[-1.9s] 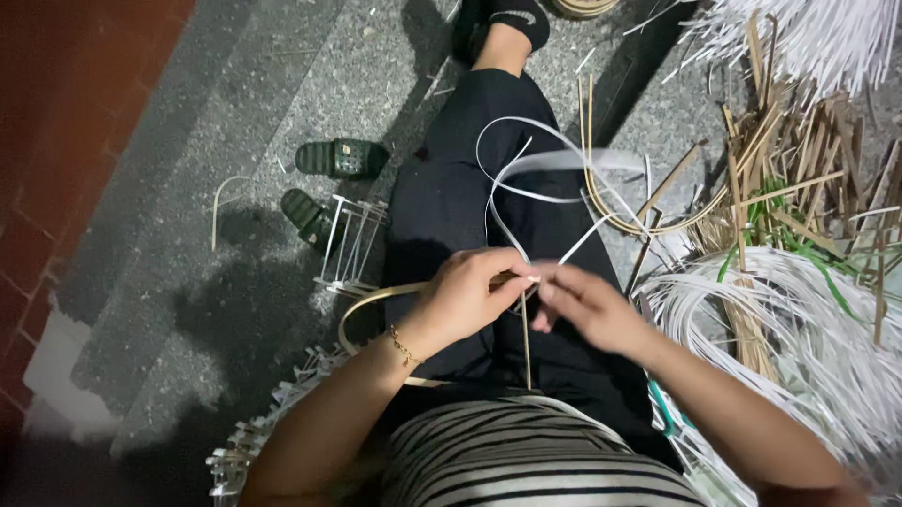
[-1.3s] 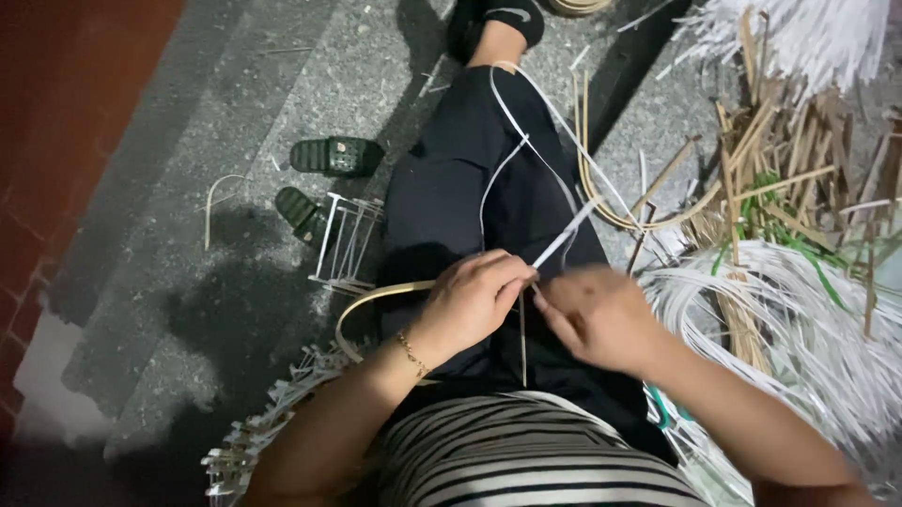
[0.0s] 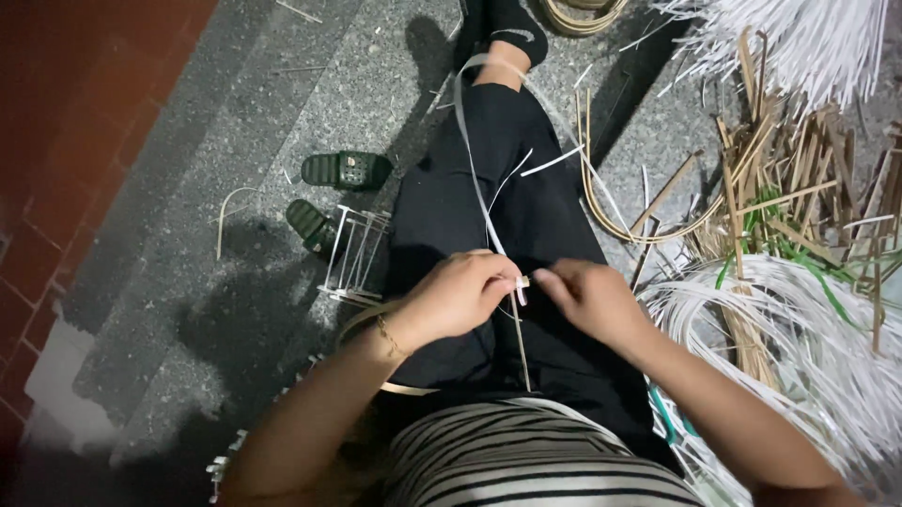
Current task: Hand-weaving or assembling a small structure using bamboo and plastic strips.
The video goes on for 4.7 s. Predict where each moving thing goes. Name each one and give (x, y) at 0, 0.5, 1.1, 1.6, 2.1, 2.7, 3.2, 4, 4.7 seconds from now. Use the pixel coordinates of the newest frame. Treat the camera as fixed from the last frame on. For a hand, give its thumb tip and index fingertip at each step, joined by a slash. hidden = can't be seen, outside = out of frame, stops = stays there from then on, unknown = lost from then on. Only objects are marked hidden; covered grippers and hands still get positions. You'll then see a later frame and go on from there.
curved bamboo frame with crossbar: (519, 335) (523, 335) (516, 344) (525, 350) (508, 332) (524, 353) (486, 284) (525, 344) (507, 301)
long white plastic strip: (479, 197) (513, 232) (502, 221) (491, 183) (619, 268) (592, 221) (576, 246) (618, 287) (555, 208)
left hand: (512, 280)/(515, 278) (516, 277)/(513, 276) (504, 299)/(509, 292) (502, 282)/(512, 272) (495, 278)/(489, 276) (518, 315)/(511, 301) (503, 290)/(499, 277) (497, 286)/(495, 286) (453, 242)/(458, 245)
right hand: (539, 278)/(551, 286) (525, 338)/(537, 332) (503, 317)/(505, 325) (510, 322)/(491, 309) (682, 256)/(683, 264) (513, 258)/(514, 272) (529, 355)/(502, 321) (497, 248)/(496, 271) (678, 305)/(659, 297)

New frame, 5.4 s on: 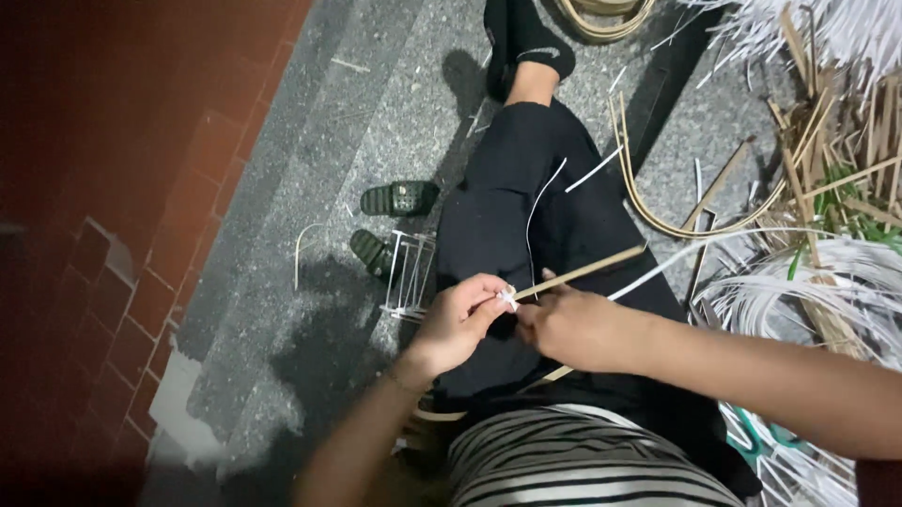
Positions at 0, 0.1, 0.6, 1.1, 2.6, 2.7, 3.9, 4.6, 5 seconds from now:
curved bamboo frame with crossbar: (571, 276) (569, 275) (550, 344) (547, 329) (554, 331) (565, 366) (517, 330) (543, 340) (554, 371)
long white plastic strip: (651, 273) (649, 279) (510, 372) (487, 304) (498, 327) (513, 297) (502, 354) (527, 372) (598, 325)
left hand: (503, 300)/(509, 297) (501, 301)/(504, 295) (472, 326)/(461, 318) (477, 315)/(469, 316) (490, 329)/(490, 333) (495, 342)/(497, 342) (473, 316)/(473, 321) (490, 323)/(469, 317) (501, 345)/(492, 336)
right hand: (537, 349)/(532, 338) (535, 337)/(527, 326) (502, 294)/(480, 284) (502, 310)/(507, 302) (505, 337)/(499, 335) (531, 276)/(519, 267) (530, 379)/(517, 379) (528, 358)/(494, 337) (517, 322)/(507, 328)

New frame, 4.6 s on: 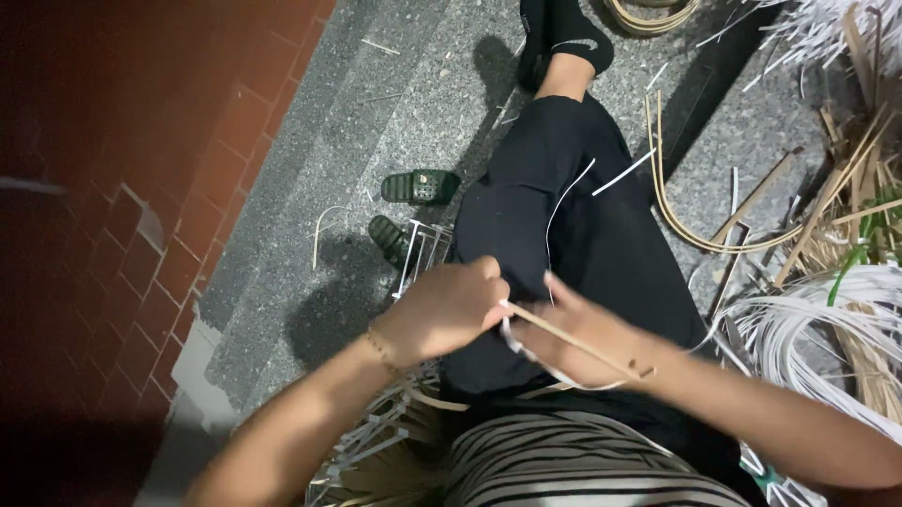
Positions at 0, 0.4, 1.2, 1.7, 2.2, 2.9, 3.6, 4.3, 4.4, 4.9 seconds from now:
curved bamboo frame with crossbar: (564, 337) (573, 370) (557, 332) (575, 358) (582, 391) (569, 351) (573, 373) (565, 319) (572, 311) (568, 324)
long white plastic strip: (543, 366) (622, 325) (535, 291) (542, 295) (587, 352) (545, 297) (589, 279) (558, 307) (554, 341) (550, 354)
left hand: (509, 315)/(488, 307) (519, 339)/(511, 329) (515, 333)/(498, 322) (520, 350)/(506, 341) (535, 375)/(520, 366) (527, 346)/(510, 341) (521, 364)/(494, 360) (528, 314)/(521, 313) (541, 310)/(530, 306) (541, 322)/(538, 323)
right hand: (545, 353)/(512, 328) (537, 315)/(526, 320) (548, 294)/(541, 296) (570, 266)/(564, 263) (573, 338)/(536, 309) (562, 281)/(563, 289) (670, 234)/(648, 230) (577, 313)/(591, 317) (576, 388)/(577, 388) (566, 396)/(547, 387)

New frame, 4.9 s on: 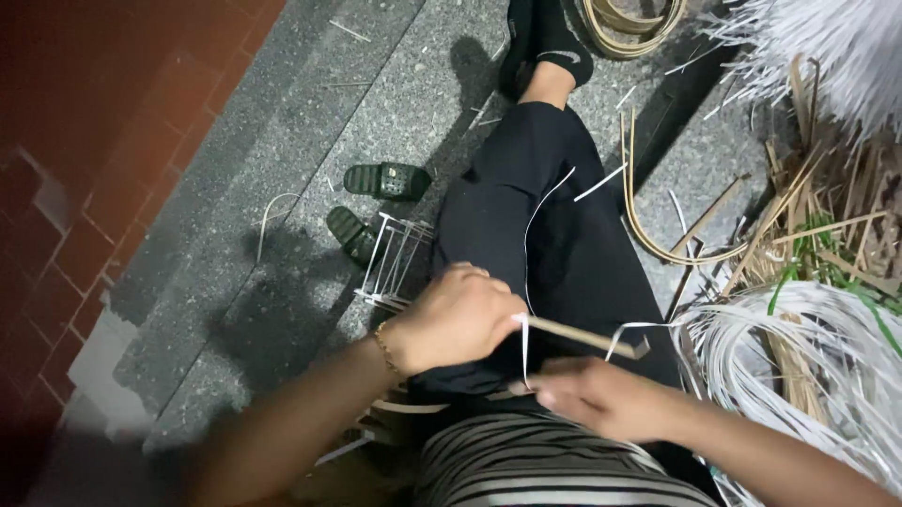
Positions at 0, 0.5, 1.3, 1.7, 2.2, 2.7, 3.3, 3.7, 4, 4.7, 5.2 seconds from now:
curved bamboo frame with crossbar: (544, 325) (536, 326) (535, 330) (533, 330) (526, 320) (522, 319) (524, 353) (530, 357) (533, 354) (517, 334) (518, 326)
long white plastic strip: (526, 355) (520, 356) (523, 368) (525, 360) (520, 355) (505, 354) (525, 320) (529, 310) (523, 366) (551, 321) (522, 354)
left hand: (518, 322)/(514, 323) (509, 325)/(500, 331) (518, 327)/(511, 333) (513, 331)/(495, 330) (494, 321)/(487, 320) (492, 323)/(481, 322) (498, 343)/(489, 348) (516, 371)/(500, 357) (517, 345)/(505, 346) (509, 337)/(493, 334) (508, 329)/(495, 328)
right hand: (541, 397)/(521, 388) (536, 383)/(530, 381) (538, 404)/(534, 406) (551, 419)/(526, 403) (555, 409)/(532, 404) (506, 393)/(512, 409) (531, 315)/(540, 319) (539, 303)/(534, 305) (536, 378)/(518, 374) (567, 330)/(553, 327) (556, 404)/(534, 397)

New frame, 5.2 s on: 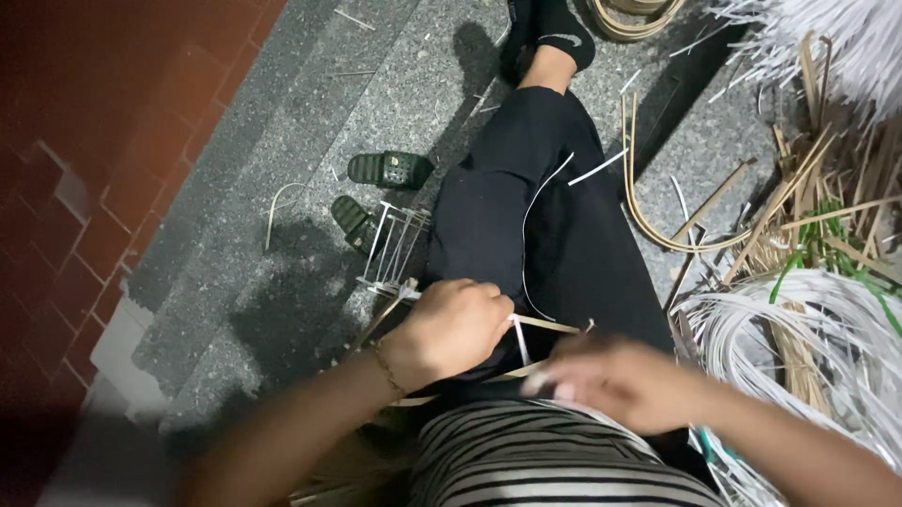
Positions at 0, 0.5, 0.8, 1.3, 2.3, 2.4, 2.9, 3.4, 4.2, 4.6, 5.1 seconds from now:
curved bamboo frame with crossbar: (519, 320) (530, 337) (519, 324) (522, 334) (520, 349) (530, 362) (528, 349) (529, 362) (528, 364) (525, 346) (526, 352)
long white plastic strip: (523, 348) (524, 368) (551, 349) (518, 372) (529, 332) (572, 355) (524, 374) (534, 339) (634, 394) (528, 372) (536, 337)
left hand: (508, 323)/(496, 322) (521, 338)/(509, 338) (509, 326)/(496, 325) (513, 339)/(501, 340) (521, 361)/(511, 355) (528, 373)/(512, 362) (524, 356)/(512, 354) (528, 372)/(521, 362) (530, 377)/(523, 368) (522, 351)/(511, 346) (524, 359)/(515, 347)
right hand: (556, 398)/(534, 391) (541, 395)/(526, 387) (568, 365)/(541, 356) (544, 409)/(525, 410) (539, 347)/(530, 339) (544, 327)/(514, 318) (537, 402)/(527, 409) (543, 343)/(532, 348) (541, 346)/(535, 351) (537, 402)/(525, 418) (552, 334)/(563, 345)

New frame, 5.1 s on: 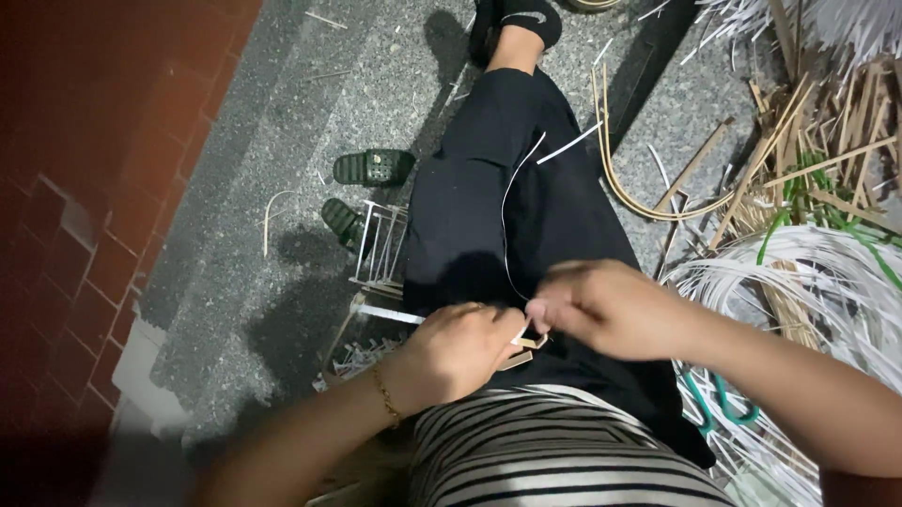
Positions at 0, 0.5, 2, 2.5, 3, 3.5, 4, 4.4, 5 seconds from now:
curved bamboo frame with crossbar: (519, 341) (414, 317) (412, 306) (406, 291) (443, 239) (435, 248) (446, 248) (446, 360) (527, 329)
long white plastic strip: (526, 325) (532, 303) (626, 272) (525, 312) (526, 145) (461, 220) (447, 193) (459, 186) (459, 190)
left hand: (517, 349)/(507, 337) (523, 349)/(503, 343) (529, 352)/(517, 340) (516, 312)/(515, 308) (530, 241)/(533, 249) (516, 253)/(521, 248) (548, 259)/(531, 241) (483, 315)/(498, 321) (529, 278)/(531, 283)
right hand: (540, 321)/(553, 332) (549, 282)/(556, 295) (541, 329)/(527, 331) (550, 328)/(538, 326) (551, 350)/(564, 336) (545, 283)/(528, 269) (545, 289)/(541, 283) (530, 320)/(524, 321) (524, 270)/(514, 265)

